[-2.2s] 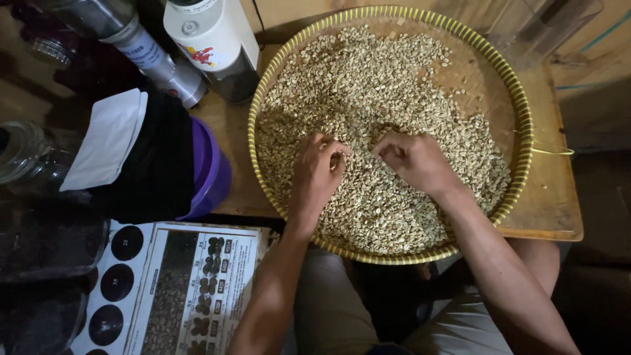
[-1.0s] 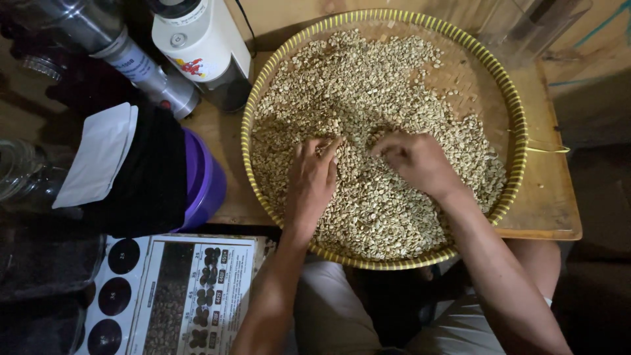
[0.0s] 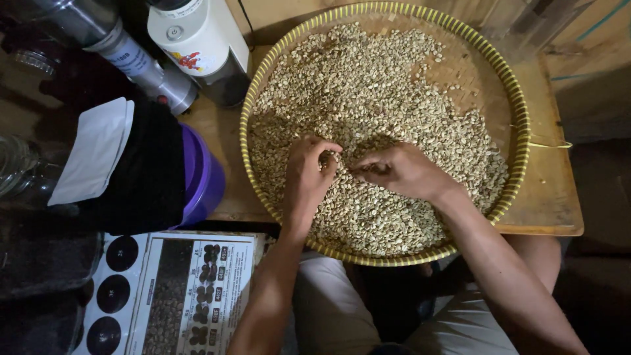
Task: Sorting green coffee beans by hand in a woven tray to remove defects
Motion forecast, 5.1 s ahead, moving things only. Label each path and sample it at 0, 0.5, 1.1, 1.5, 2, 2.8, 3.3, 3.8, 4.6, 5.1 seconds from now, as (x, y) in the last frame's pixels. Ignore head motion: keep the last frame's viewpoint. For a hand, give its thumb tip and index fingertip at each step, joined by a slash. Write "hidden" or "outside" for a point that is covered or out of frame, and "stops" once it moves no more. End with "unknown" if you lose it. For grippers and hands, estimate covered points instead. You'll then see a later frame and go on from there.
small bunch of picked coffee beans: (379, 169) (377, 165) (376, 176) (375, 185) (380, 173) (367, 168) hidden hidden hidden (385, 152)
left hand: (330, 161)/(338, 152) (334, 160)/(340, 154) (348, 166)/(346, 162) (345, 166)/(345, 158) (343, 159)/(342, 155) (333, 159)/(341, 153) (363, 183)/(357, 161) (345, 162)/(346, 154) (349, 161)/(351, 160) (357, 162)/(352, 154)
right hand: (356, 177)/(352, 167) (364, 175)/(356, 165) (369, 170)/(371, 178) (354, 207)/(348, 192) (367, 188)/(361, 179) (349, 180)/(345, 169) (385, 141)/(380, 153) (373, 180)/(383, 172) (378, 161)/(388, 161) (370, 152)/(370, 161)

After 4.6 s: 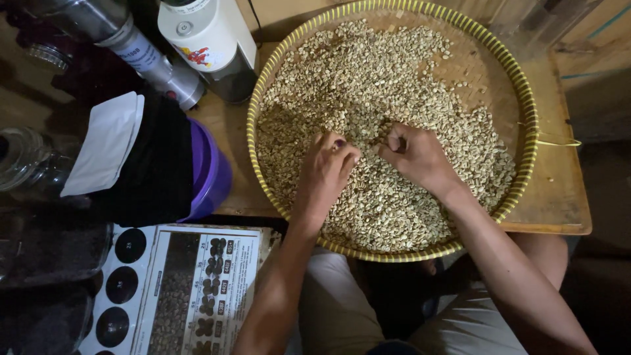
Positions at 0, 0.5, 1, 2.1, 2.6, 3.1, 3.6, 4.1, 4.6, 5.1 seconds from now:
left hand: (354, 157)/(356, 157) (362, 159)/(357, 150) (346, 154)/(351, 147) (337, 163)/(353, 150) (337, 161)/(352, 144) (333, 159)/(348, 142) (350, 163)/(350, 160) (357, 175)/(357, 169) (356, 161)/(353, 159) (360, 171)/(362, 166)
right hand: (384, 157)/(393, 158) (375, 147)/(375, 157) (380, 141)/(384, 156) (379, 164)/(366, 157) (387, 156)/(366, 151) (375, 164)/(360, 155) (383, 157)/(374, 145) (381, 159)/(371, 150) (365, 174)/(365, 162) (394, 139)/(382, 144)

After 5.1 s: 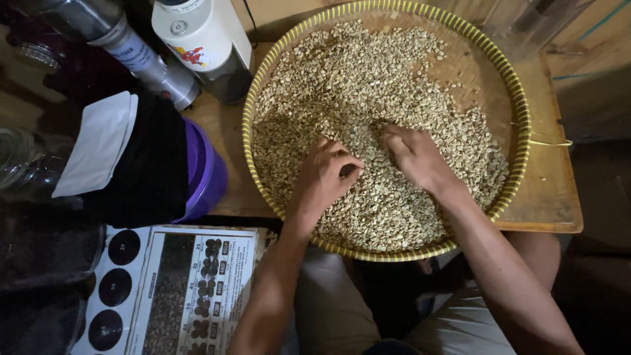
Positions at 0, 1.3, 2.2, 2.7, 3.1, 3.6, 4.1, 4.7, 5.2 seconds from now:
left hand: (357, 171)/(359, 166) (356, 172)/(356, 167) (354, 179)/(354, 173) (352, 176)/(355, 173) (354, 159)/(355, 156) (348, 157)/(348, 153) (353, 190)/(350, 183) (354, 162)/(350, 158) (352, 175)/(350, 166)
right hand: (390, 139)/(379, 143) (391, 136)/(385, 155) (385, 190)/(378, 183) (381, 193)/(377, 186) (388, 143)/(386, 159) (360, 155)/(359, 170) (382, 135)/(390, 163) (370, 154)/(373, 175) (384, 146)/(380, 156)

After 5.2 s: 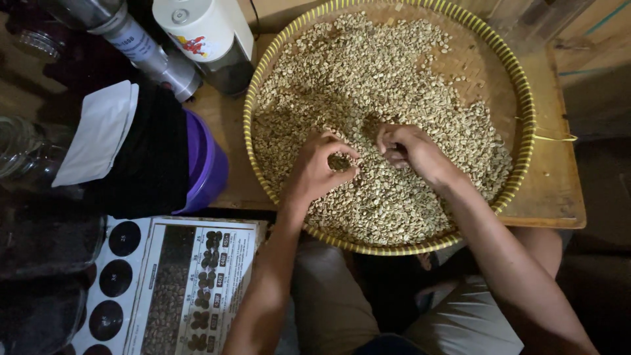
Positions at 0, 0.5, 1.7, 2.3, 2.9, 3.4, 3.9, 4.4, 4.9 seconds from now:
left hand: (355, 168)/(353, 158) (348, 160)/(348, 150) (326, 144)/(340, 134) (341, 148)/(346, 142) (346, 147)/(343, 141) (347, 149)/(349, 144) (346, 154)/(351, 149) (349, 157)/(350, 153) (350, 161)/(350, 156)
right hand: (388, 138)/(384, 149) (363, 187)/(383, 182) (369, 156)/(347, 146) (392, 133)/(381, 136) (378, 151)/(368, 136) (375, 166)/(366, 160) (369, 174)/(364, 162) (386, 137)/(384, 141) (369, 160)/(374, 159)

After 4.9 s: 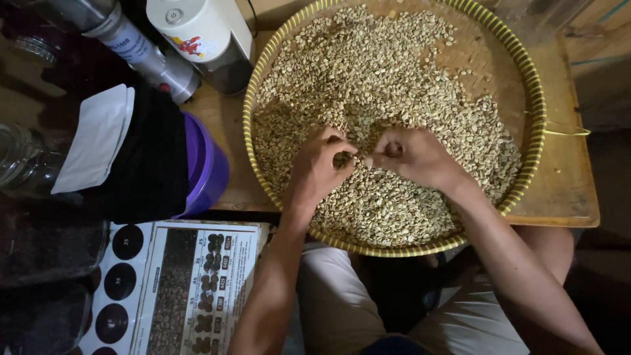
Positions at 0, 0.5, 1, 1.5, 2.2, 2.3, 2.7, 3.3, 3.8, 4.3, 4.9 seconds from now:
left hand: (351, 161)/(351, 156) (336, 147)/(340, 144) (333, 147)/(340, 145) (332, 147)/(336, 142) (345, 152)/(340, 145) (362, 169)/(354, 151) (339, 141)/(337, 127) (356, 156)/(356, 149) (343, 158)/(353, 154) (340, 156)/(350, 158) (349, 166)/(354, 161)
right hand: (369, 160)/(374, 159) (377, 153)/(357, 143) (358, 172)/(351, 164) (356, 180)/(347, 176) (377, 155)/(369, 157) (382, 143)/(379, 151) (393, 119)/(392, 149) (383, 133)/(371, 141) (379, 158)/(366, 147) (379, 147)/(363, 143) (371, 178)/(359, 164)

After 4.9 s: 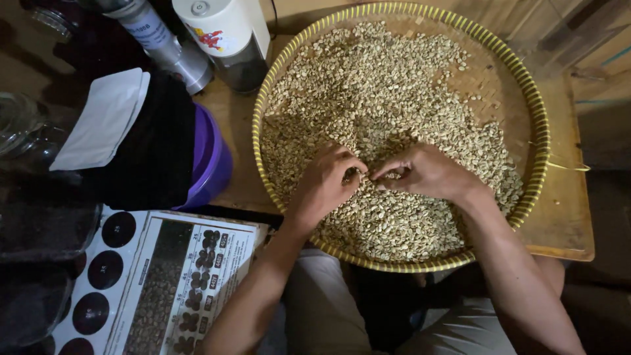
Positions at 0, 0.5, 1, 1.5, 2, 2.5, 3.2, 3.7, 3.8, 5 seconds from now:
small bunch of picked coffee beans: hidden hidden hidden hidden hidden (401, 145) hidden hidden hidden (422, 153)
left hand: (356, 176)/(361, 172) (370, 189)/(368, 172) (341, 160)/(353, 151) (330, 156)/(344, 147) (361, 180)/(359, 168) (352, 169)/(356, 157) (356, 174)/(361, 170) (351, 169)/(357, 167) (352, 170)/(358, 167) (344, 153)/(350, 144)
right hand: (378, 190)/(366, 175) (399, 149)/(398, 166) (383, 154)/(373, 154) (387, 166)/(369, 163) (388, 159)/(379, 160) (390, 160)/(385, 144) (374, 186)/(370, 174) (375, 184)/(368, 172) (379, 180)/(372, 169) (409, 130)/(412, 149)

